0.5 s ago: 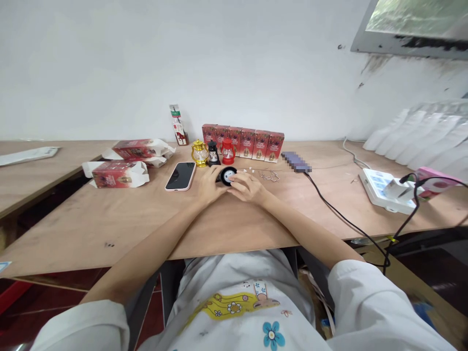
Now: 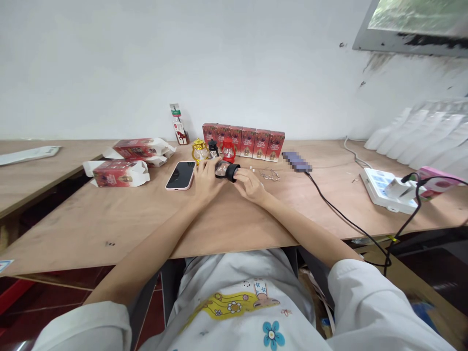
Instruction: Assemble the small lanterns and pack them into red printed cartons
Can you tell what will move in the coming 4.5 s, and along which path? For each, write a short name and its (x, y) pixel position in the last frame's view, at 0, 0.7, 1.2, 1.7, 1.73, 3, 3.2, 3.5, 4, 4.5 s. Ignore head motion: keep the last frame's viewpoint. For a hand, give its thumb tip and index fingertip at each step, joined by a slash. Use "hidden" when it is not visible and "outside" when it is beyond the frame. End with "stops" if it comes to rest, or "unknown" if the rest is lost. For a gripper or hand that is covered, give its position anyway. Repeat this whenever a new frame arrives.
right hand: (234, 183)/(231, 179) (233, 183)/(232, 178) (248, 167)/(247, 167) (256, 174)/(253, 170) (257, 174)/(253, 170) (241, 170)/(243, 171) (242, 169)/(240, 168) (243, 168)/(238, 172) (241, 172)/(235, 167) (243, 176)/(232, 172)

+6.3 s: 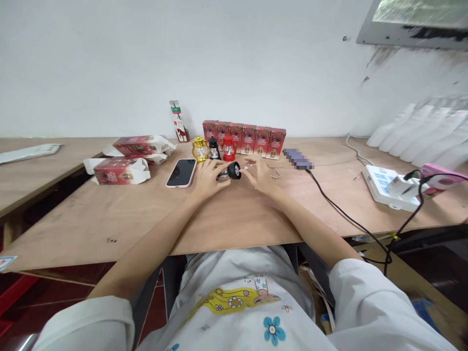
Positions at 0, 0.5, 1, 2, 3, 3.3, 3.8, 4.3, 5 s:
black mini lantern: (230, 172) (230, 170) (231, 173) (232, 176) (215, 163) (215, 163) (215, 163) (210, 160) (209, 160)
thin wire lantern handle: hidden hidden hidden hidden hidden (272, 167) (270, 164) (238, 187) (235, 186)
small white battery cover: (238, 171) (233, 170) (233, 174) (233, 177) (211, 158) (211, 159) (211, 158) hidden hidden
left hand: (229, 178)/(232, 163) (227, 175)/(231, 161) (226, 177)/(232, 165) (233, 181)/(233, 165) (220, 166)/(210, 155) (221, 166)/(210, 156) (221, 165)/(210, 155) (206, 155)/(199, 158) (204, 152)/(203, 159)
right hand: (241, 170)/(242, 160) (238, 170)/(239, 161) (233, 174)/(234, 166) (235, 171)/(235, 168) (268, 166)/(268, 170) (279, 149)/(276, 154) (273, 146)/(270, 154) (237, 189)/(236, 182) (236, 175)/(234, 181)

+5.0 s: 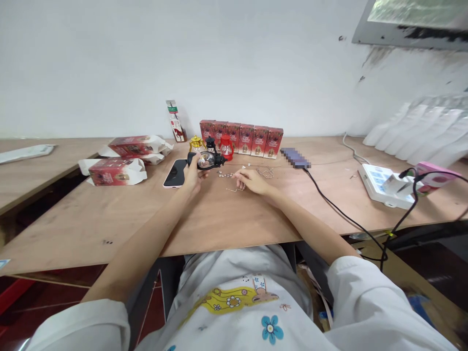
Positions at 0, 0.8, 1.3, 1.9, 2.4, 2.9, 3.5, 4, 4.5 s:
black mini lantern: (207, 160) (209, 162) (218, 163) stops
thin wire lantern handle: (233, 186) (236, 176) (238, 169) stops
left hand: (202, 152)/(201, 158) (206, 155)/(205, 156) (212, 158)/(217, 156) stops
right hand: (234, 175)/(232, 180) (230, 187)/(227, 163) (232, 178)/(237, 157) (231, 177)/(238, 157) (231, 177)/(238, 158) (230, 177)/(237, 158) (230, 179)/(236, 159) (231, 178)/(235, 156) (232, 176)/(232, 160)

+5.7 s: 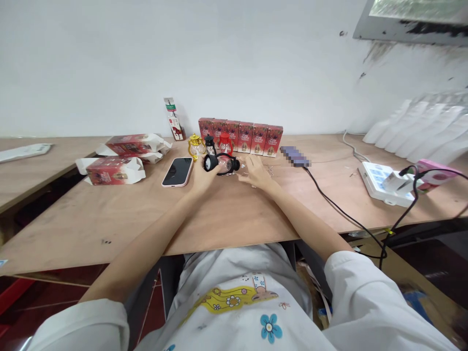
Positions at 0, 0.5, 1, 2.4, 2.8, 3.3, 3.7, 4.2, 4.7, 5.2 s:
black mini lantern: (221, 164) (229, 172) (234, 167) (237, 162) stops
red printed carton: (113, 171) (113, 171) (113, 171) (190, 165) (204, 179) (206, 184) (206, 183) (203, 181) stops
left hand: (223, 164)/(214, 159) (233, 185)/(228, 177) (215, 194)/(217, 173) (204, 171)/(203, 158) (215, 194)/(219, 177) (218, 195)/(223, 183) (220, 195)/(223, 180) (217, 190)/(215, 176) (216, 186)/(216, 171) (217, 185)/(214, 167)
right hand: (239, 172)/(239, 162) (229, 179)/(225, 180) (231, 180)/(229, 176) (228, 176)/(220, 173) (227, 184)/(222, 174) (225, 189)/(219, 173) (229, 172)/(221, 173) (224, 189)/(225, 173) (224, 178)/(225, 172) (230, 171)/(226, 172)

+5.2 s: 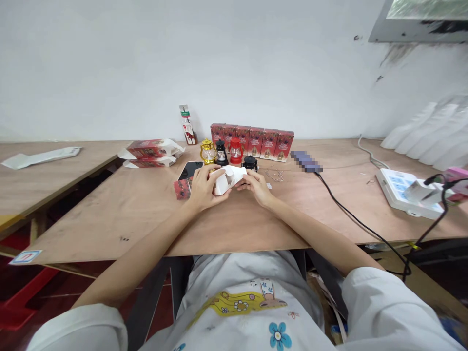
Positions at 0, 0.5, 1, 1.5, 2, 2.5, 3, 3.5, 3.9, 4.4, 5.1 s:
black mini lantern: (250, 166) (250, 166) (250, 166) (250, 166) (250, 166) (250, 166) (252, 169) (228, 151) (228, 150) (223, 162) (229, 171)
red printed carton: (215, 182) (211, 185) (213, 187) (216, 187) (219, 173) (219, 174) (219, 177) (224, 186) stops
left hand: (227, 189)/(226, 171) (229, 192)/(227, 182) (230, 195)/(230, 184) (231, 202)/(230, 189) (219, 177)/(202, 152) (221, 179)/(211, 154) (220, 180)/(208, 156) (225, 184)/(209, 161) (228, 185)/(209, 165) (226, 183)/(212, 158) (225, 184)/(225, 167)
right hand: (241, 175)/(237, 175) (233, 187)/(233, 179) (232, 189)/(237, 182) (230, 198)/(228, 177) (229, 198)/(219, 191) (245, 174)/(252, 151) (246, 173)/(255, 154) (239, 135)/(227, 140) (220, 151)/(233, 136) (218, 168)/(220, 154) (228, 161)/(234, 135)

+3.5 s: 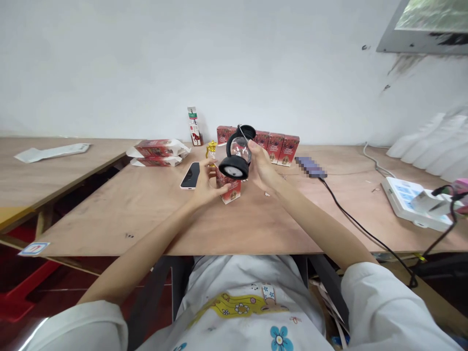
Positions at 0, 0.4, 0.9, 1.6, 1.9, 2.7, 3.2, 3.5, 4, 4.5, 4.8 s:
black mini lantern: (238, 154) (236, 152) (230, 164) (235, 173) hidden hidden hidden hidden hidden hidden hidden
red printed carton: (230, 187) (230, 183) (230, 184) (231, 186) (232, 189) (251, 177) (310, 148) (300, 150) (296, 149) stops
left hand: (230, 186)/(216, 162) (232, 186)/(215, 166) (231, 185)/(218, 160) (230, 186)/(231, 169) (231, 187)/(230, 170) unknown
right hand: (248, 138)/(234, 143) (227, 154)/(240, 139) (224, 169)/(227, 156) (234, 164)/(241, 138) (230, 174)/(219, 165) (248, 183)/(252, 145) (307, 154)/(316, 137) (300, 153)/(304, 138) (295, 150)/(301, 135) (286, 140)/(287, 119) (247, 150)/(233, 147)

